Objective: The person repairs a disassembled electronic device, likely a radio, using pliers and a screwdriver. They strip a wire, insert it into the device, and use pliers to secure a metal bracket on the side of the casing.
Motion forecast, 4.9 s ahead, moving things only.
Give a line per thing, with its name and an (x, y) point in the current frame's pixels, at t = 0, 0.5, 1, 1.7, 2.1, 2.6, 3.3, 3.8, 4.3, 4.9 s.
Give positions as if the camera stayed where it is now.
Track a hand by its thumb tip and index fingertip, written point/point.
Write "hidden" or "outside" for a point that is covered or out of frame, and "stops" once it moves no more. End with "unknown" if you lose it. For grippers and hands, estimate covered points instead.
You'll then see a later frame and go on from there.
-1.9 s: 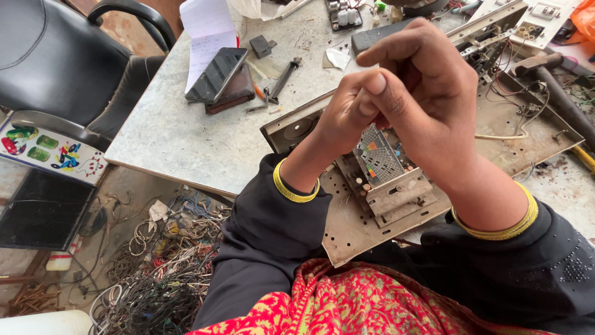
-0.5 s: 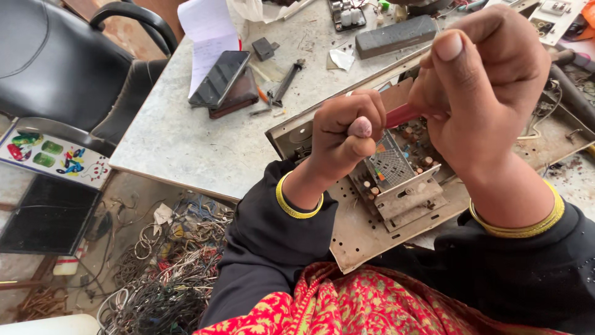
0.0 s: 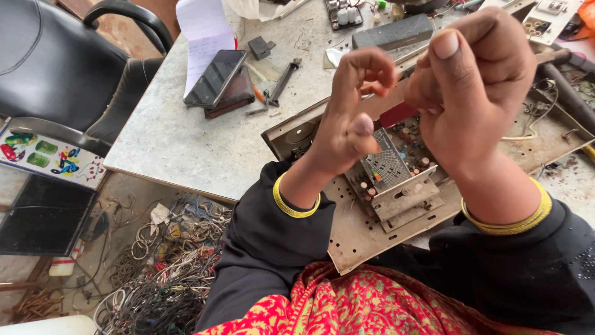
pliers with pink handles: (387, 119) (387, 127) (388, 135) (435, 165) (460, 209) outside outside hidden hidden hidden
claw hammer with dark handle: (569, 93) (569, 93) (569, 93) (569, 93) (569, 93) (569, 93) (569, 93) outside outside (582, 140)
open metal radio chassis: (411, 163) (411, 163) (411, 163) (411, 163) (411, 163) (411, 163) (414, 136) (421, 142) (424, 141) (416, 146)
left hand: (370, 126)/(381, 69) (402, 139)/(426, 48) (390, 132)/(421, 71) (441, 209)/(473, 105) (444, 248)/(513, 143) (423, 98)/(414, 37) (382, 74)/(368, 70) (376, 107)/(355, 96) (379, 104)/(354, 98) (360, 90)/(335, 109)
right hand: (457, 36)/(445, 63) (438, 77)/(428, 90) (422, 103)/(414, 104) (474, 156)/(451, 156) (441, 249)/(490, 176) outside outside outside outside (582, 146)/outside

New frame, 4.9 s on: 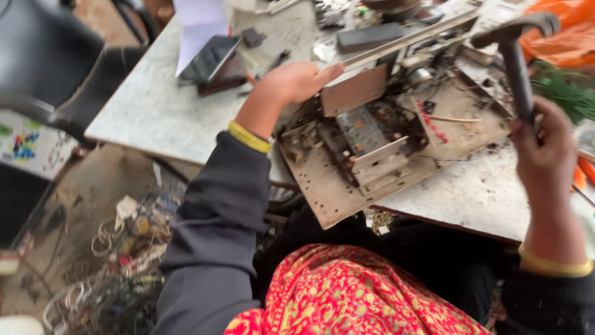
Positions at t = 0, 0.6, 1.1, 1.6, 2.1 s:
claw hammer with dark handle: (519, 79) (387, 116) (385, 113) (415, 105) (572, 129)
right hand: (514, 118)/(526, 104) (413, 151)/(416, 142) (422, 150)/(418, 121) (439, 151)/(440, 116) (559, 165)/(567, 149)

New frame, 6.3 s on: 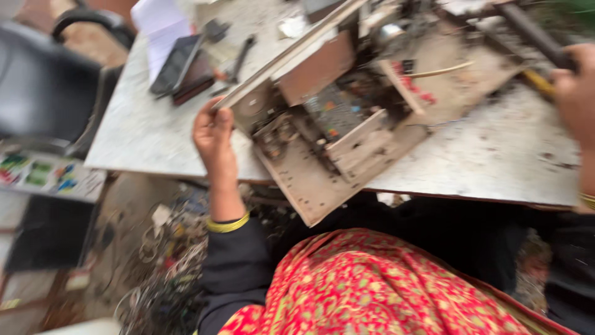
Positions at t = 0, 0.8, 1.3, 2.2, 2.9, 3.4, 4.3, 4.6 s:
claw hammer with dark handle: (539, 39) (547, 40) (552, 41) (570, 83) stops
open metal radio chassis: (358, 100) (383, 93) (376, 97) (377, 94) (408, 86) (422, 81) (416, 89) (416, 89)
left hand: (225, 113)/(222, 100) (259, 77)/(266, 84) (245, 91)/(252, 95) (272, 67)/(263, 79) (317, 115)/(308, 91) (294, 126)/(305, 116) (301, 137)/(307, 134) (302, 139)/(308, 137)

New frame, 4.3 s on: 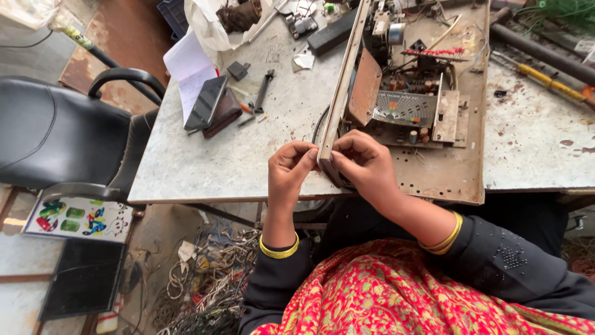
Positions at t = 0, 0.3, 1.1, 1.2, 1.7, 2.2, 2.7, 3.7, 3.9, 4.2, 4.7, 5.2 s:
left hand: (313, 152)/(318, 149) (314, 154)/(320, 152) (316, 154)/(318, 153) (317, 156)/(318, 153) (316, 152)/(321, 155) (317, 150)/(322, 153) (315, 154)/(322, 155) (330, 175)/(319, 153) (329, 175)/(316, 151) (329, 171)/(320, 152) (323, 178)/(314, 149) (314, 169)/(318, 149)

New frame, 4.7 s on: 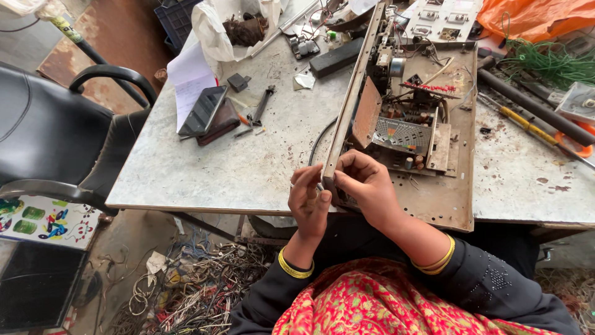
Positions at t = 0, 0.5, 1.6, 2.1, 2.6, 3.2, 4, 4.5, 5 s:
pliers with pink handles: hidden hidden outside outside outside (509, 169) (380, 203) (364, 195) (362, 195)
left hand: (326, 193)/(318, 165) (318, 184)/(322, 165) (316, 174)/(317, 169) (319, 184)/(306, 170) (315, 179)/(309, 168) (342, 222)/(325, 201) (391, 227)/(407, 243) (369, 214)/(387, 221) (363, 215)/(383, 220)
right hand: (337, 175)/(338, 174) (338, 174)/(340, 172) (337, 183)/(334, 173) (572, 146)/(573, 138) outside (468, 178)/(466, 156) (414, 212)/(389, 185) (399, 197)/(377, 175) (398, 195)/(375, 175)

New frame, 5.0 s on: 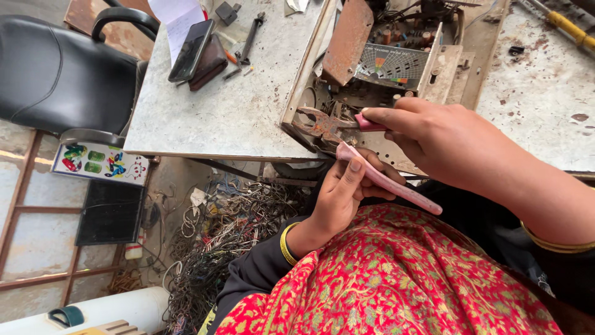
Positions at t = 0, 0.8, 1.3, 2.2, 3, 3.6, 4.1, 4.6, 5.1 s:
pliers with pink handles: (353, 137) (345, 133) (340, 133) (350, 124) (351, 112) (352, 141) (350, 139) (349, 140) (348, 144)
left hand: (353, 161)/(378, 165) (349, 155)/(378, 154) (335, 153)/(365, 150) (280, 106)/(283, 100) (279, 105)/(283, 101) (271, 116)/(279, 103) (309, 148)/(280, 106) (318, 150)/(280, 106) (359, 187)/(374, 174)
right hand: (394, 138)/(367, 113) (386, 190)/(358, 101) (365, 184)/(351, 104) (380, 174)/(361, 95) (393, 129)/(356, 94) (384, 165)/(365, 120) (383, 170)/(361, 117) (387, 166)/(362, 118) (378, 167)/(363, 126)

